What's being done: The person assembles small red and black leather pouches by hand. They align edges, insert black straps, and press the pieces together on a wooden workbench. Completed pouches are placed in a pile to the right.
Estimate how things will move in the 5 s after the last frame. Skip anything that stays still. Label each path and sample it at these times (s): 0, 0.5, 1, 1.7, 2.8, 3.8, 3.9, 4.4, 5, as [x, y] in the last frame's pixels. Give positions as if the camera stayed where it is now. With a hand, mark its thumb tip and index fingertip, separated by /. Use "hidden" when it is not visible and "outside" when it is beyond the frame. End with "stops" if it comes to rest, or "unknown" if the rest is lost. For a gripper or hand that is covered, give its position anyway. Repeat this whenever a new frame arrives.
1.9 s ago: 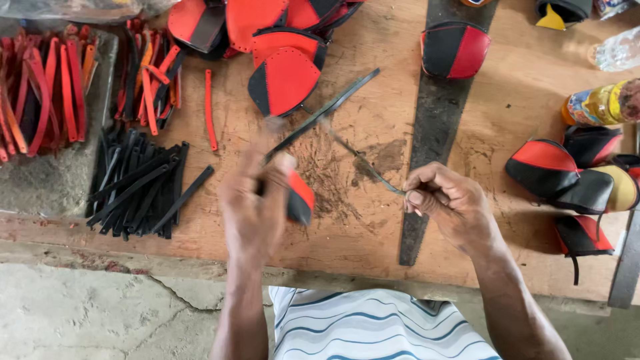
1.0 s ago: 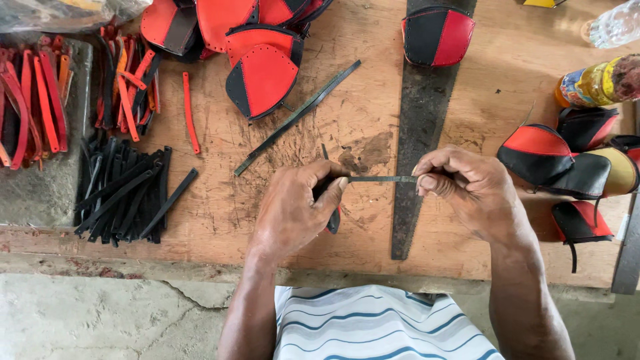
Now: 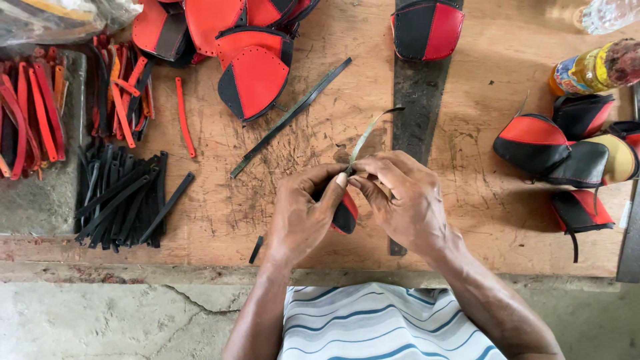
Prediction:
red and black leather pouch: [340, 208] [340, 211] [327, 203] [320, 241] [319, 202] [345, 230] [347, 232] [324, 216] [364, 199]
thin black leather strip: [362, 140] [366, 147] [353, 142] [362, 174] [377, 198] [363, 197] [367, 199] [401, 172] [387, 157]
left hand: [343, 178]/[349, 170] [346, 186]/[355, 174] [330, 175]/[334, 168] [343, 222]/[343, 219] [341, 202]/[312, 148] [366, 210]/[365, 198] [371, 212]/[370, 202] [343, 191]/[340, 170] [382, 170]/[380, 173]
right hand: [353, 182]/[359, 162] [371, 159]/[369, 160] [361, 212]/[366, 204] [375, 169]/[372, 135] [406, 160]/[401, 143] [394, 181]/[388, 169] [389, 191]/[369, 176] [448, 129]/[438, 127] [388, 182]/[381, 173]

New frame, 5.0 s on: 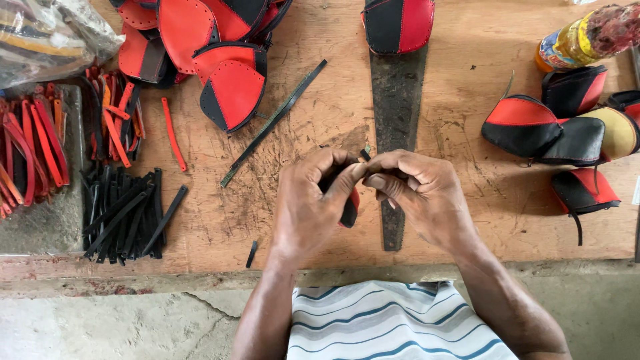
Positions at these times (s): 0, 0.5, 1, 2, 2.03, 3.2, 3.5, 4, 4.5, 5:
red and black leather pouch: [345, 200] [316, 172] [319, 168] [335, 156] [336, 155] [351, 165] [351, 165] [352, 166] stops
thin black leather strip: [366, 156] [364, 160] [359, 170] [387, 241] [388, 240] [362, 173] [360, 173] [359, 175] [374, 187] [383, 176]
left hand: [360, 169]/[360, 172] [353, 184]/[356, 163] [350, 180]/[350, 169] [298, 157]/[304, 133] [301, 156]/[307, 135] [348, 176]/[339, 153] [349, 178]/[341, 153] [349, 180]/[341, 156] [366, 193]/[362, 169] [353, 181]/[340, 160]
right hand: [370, 181]/[364, 172] [371, 178]/[367, 166] [368, 183]/[364, 174] [396, 253]/[390, 230] [391, 243]/[386, 224] [368, 174]/[378, 166] [367, 175]/[379, 168] [367, 176]/[377, 168] [374, 195]/[380, 176] [392, 179]/[398, 170]

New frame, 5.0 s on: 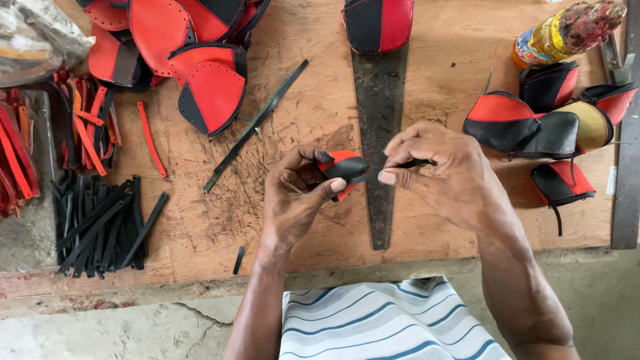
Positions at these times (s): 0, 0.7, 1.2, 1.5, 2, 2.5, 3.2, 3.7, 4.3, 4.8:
red and black leather pouch: [343, 171] [340, 172] [337, 173] [333, 174] [333, 167] [331, 168] [328, 171] [334, 181] [336, 189] [330, 192]
thin black leather strip: [372, 176] [385, 157] [384, 168] [379, 167] [376, 167] [378, 162] [381, 169] [367, 190] [360, 190] [367, 188]
left hand: [343, 183]/[328, 162] [339, 181]/[318, 152] [333, 181]/[316, 153] [300, 185]/[292, 163] [327, 212]/[332, 180] [341, 201]/[344, 188] [339, 197]/[321, 153] [338, 200]/[323, 180] [331, 211]/[314, 192] [335, 220]/[308, 194]
right hand: [381, 180]/[386, 170] [379, 164]/[377, 159] [369, 162]/[365, 158] [370, 160]/[368, 159] [368, 162]/[363, 155] [365, 166]/[362, 157] [364, 181]/[364, 174] [379, 191]/[388, 182] [373, 186]/[377, 177] [356, 203]/[360, 190]

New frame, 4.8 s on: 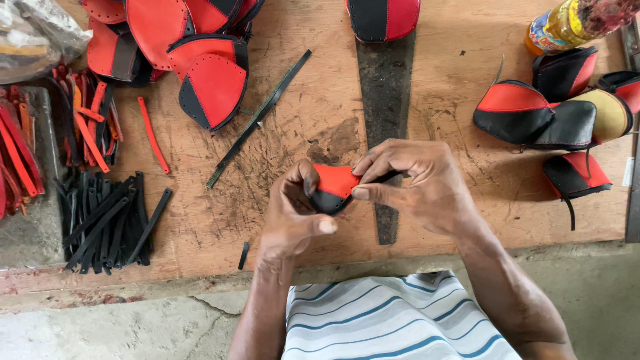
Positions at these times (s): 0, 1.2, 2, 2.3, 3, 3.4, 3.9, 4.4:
red and black leather pouch: [332, 187] [337, 190] [335, 189] [324, 186] [332, 198] [329, 204] [346, 198] [354, 200]
thin black leather strip: [370, 183] [363, 190] [359, 191] [358, 191] [362, 201] [363, 197] [376, 197] [377, 184]
left hand: [337, 217]/[310, 189] [341, 218]/[307, 198] [338, 216]/[304, 193] [349, 207]/[316, 166] [342, 230]/[323, 174] [332, 236]/[317, 185] [359, 239]/[342, 187] [365, 230]/[343, 188]
right hand: [359, 198]/[363, 185] [373, 181]/[378, 174] [369, 177]/[372, 171] [360, 191]/[364, 182] [368, 200]/[372, 191] [356, 208]/[358, 193] [364, 214]/[368, 201] [365, 187]/[375, 175]

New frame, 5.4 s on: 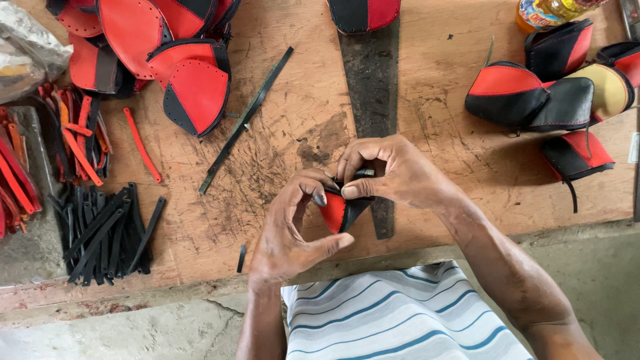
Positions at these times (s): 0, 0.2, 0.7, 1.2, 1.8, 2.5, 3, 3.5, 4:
red and black leather pouch: [340, 208] [340, 205] [367, 193] [469, 149] [457, 172] [464, 156] [455, 153] [443, 148] [450, 159]
thin black leather strip: [358, 180] [348, 189] hidden hidden hidden hidden hidden hidden hidden
left hand: [351, 241]/[323, 204] [351, 217]/[326, 195] [361, 185]/[345, 156] [470, 149]/[497, 120] [433, 101]/[432, 103] [419, 83]/[426, 79] [403, 69]/[415, 62] [387, 67]/[407, 62] [435, 103]/[444, 89]
right hand: [347, 199]/[350, 187] [346, 197]/[342, 175] [388, 213]/[408, 190] [422, 214]/[457, 163] [424, 213]/[448, 164] [435, 198]/[448, 169] [438, 174]/[454, 174] [433, 174]/[434, 169] [450, 196]/[443, 176]

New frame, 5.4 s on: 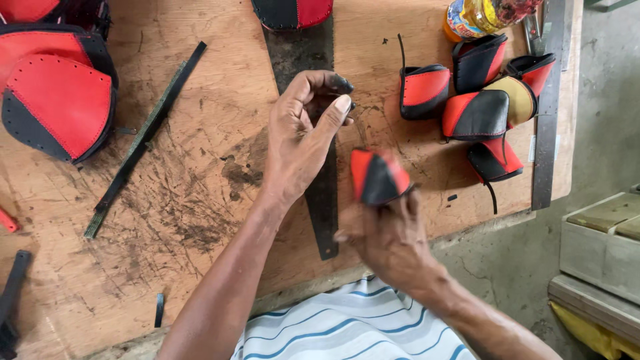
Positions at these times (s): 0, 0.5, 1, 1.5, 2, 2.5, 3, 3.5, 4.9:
red and black leather pouch: [380, 177] [397, 152] [387, 123] [389, 141] [384, 148] [363, 117] [370, 156] [391, 154] [460, 147]
black and crimson leather pouch: [293, 12] [293, 12] [293, 12] [293, 12] [293, 12] [293, 12] [293, 12] [293, 12] outside
left hand: [345, 98]/[344, 84] [343, 93]/[343, 86] [373, 131]/[366, 93] [395, 146]/[379, 97] [396, 149]/[383, 104] [364, 112]/[342, 82] [399, 179]/[396, 153] [397, 149]/[398, 139] [333, 111]/[314, 66]
right hand: [344, 232]/[362, 176] [380, 175]/[387, 156] [389, 161]/[385, 133] [388, 123]/[412, 76] [393, 118]/[413, 103] [423, 119]/[438, 96] [401, 165]/[408, 154] [395, 185]/[412, 134] [330, 34]/outside

